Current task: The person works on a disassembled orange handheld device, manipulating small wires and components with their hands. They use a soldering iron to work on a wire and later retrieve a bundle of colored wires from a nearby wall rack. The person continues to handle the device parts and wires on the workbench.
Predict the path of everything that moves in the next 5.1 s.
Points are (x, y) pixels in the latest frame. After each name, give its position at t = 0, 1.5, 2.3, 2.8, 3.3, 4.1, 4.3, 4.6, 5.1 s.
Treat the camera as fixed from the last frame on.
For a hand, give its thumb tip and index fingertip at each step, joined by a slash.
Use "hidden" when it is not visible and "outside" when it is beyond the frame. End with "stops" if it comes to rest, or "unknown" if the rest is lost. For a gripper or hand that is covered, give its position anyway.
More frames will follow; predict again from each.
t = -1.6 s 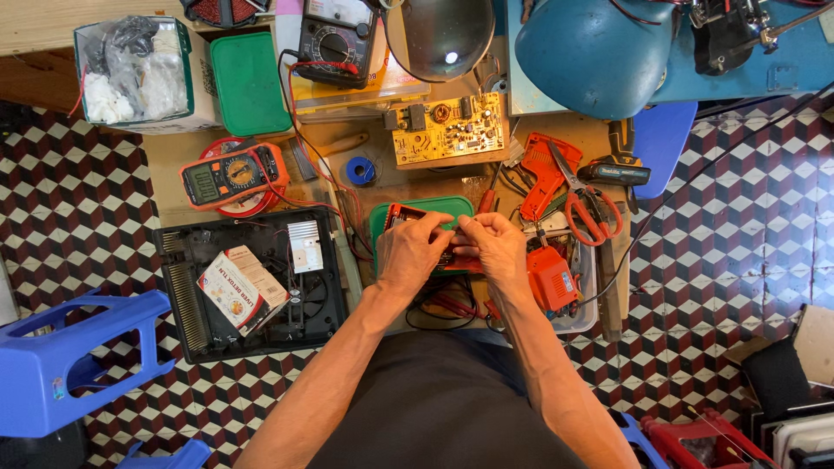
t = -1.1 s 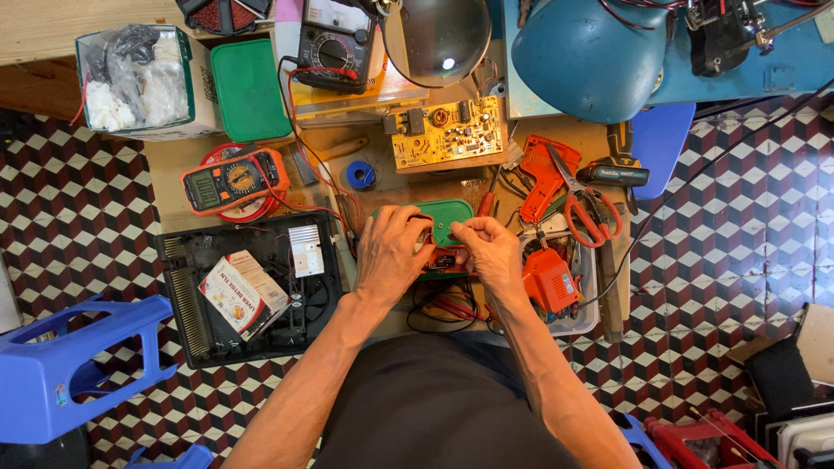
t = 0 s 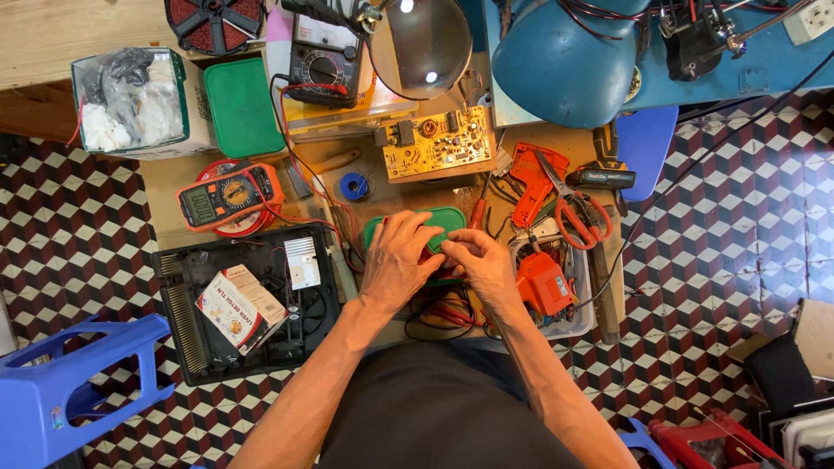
right hand: (449, 243)/(448, 238) (462, 232)/(446, 242) (474, 226)/(451, 235) (449, 241)/(447, 242) (449, 242)/(449, 249) (446, 243)/(443, 241) (448, 240)/(445, 240) (437, 249)/(437, 243) (443, 245)/(440, 242)

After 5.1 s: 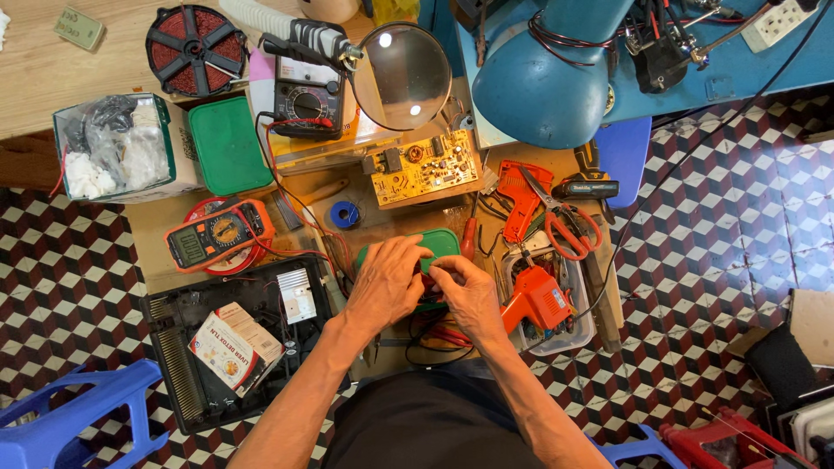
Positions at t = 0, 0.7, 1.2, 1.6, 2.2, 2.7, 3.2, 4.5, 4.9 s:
left hand: (420, 276)/(424, 254) (443, 267)/(438, 261) (440, 267)/(432, 264) (449, 276)/(445, 269) (445, 289)/(442, 271) (393, 352)/(395, 339) (465, 397)/(459, 379) (578, 428)/(568, 427) (640, 417)/(627, 418)
right hand: (434, 270)/(431, 268) (440, 270)/(440, 269) (570, 279)/(565, 270) (577, 341)/(565, 341) (555, 354)/(536, 363) (473, 351)/(472, 350) (566, 348)/(551, 353) (703, 427)/(684, 417) (705, 427)/(686, 419)

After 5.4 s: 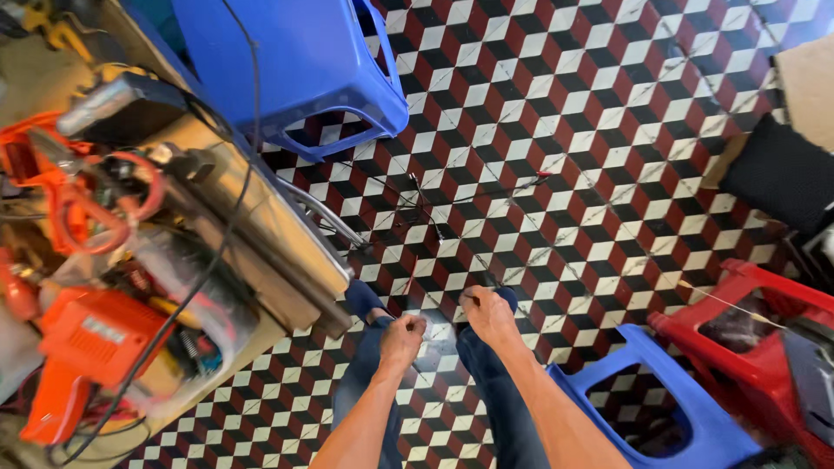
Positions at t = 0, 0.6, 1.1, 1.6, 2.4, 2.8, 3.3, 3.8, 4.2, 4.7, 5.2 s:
black power cord: (424, 208) (424, 208) (417, 206) (440, 240) (527, 359) outside hidden hidden outside outside outside
short thin red wire: hidden (414, 279) (414, 264) (405, 268) (525, 441) outside hidden hidden hidden hidden hidden
left hand: (422, 321)/(419, 322) (421, 288)/(409, 285) (418, 278)/(411, 280) (402, 279)/(390, 273) (533, 437)/(535, 427) unknown
right hand: (463, 298)/(463, 295) (418, 233)/(408, 222) (454, 209)/(446, 192) (455, 252)/(458, 247) (545, 404)/(512, 380) outside unknown

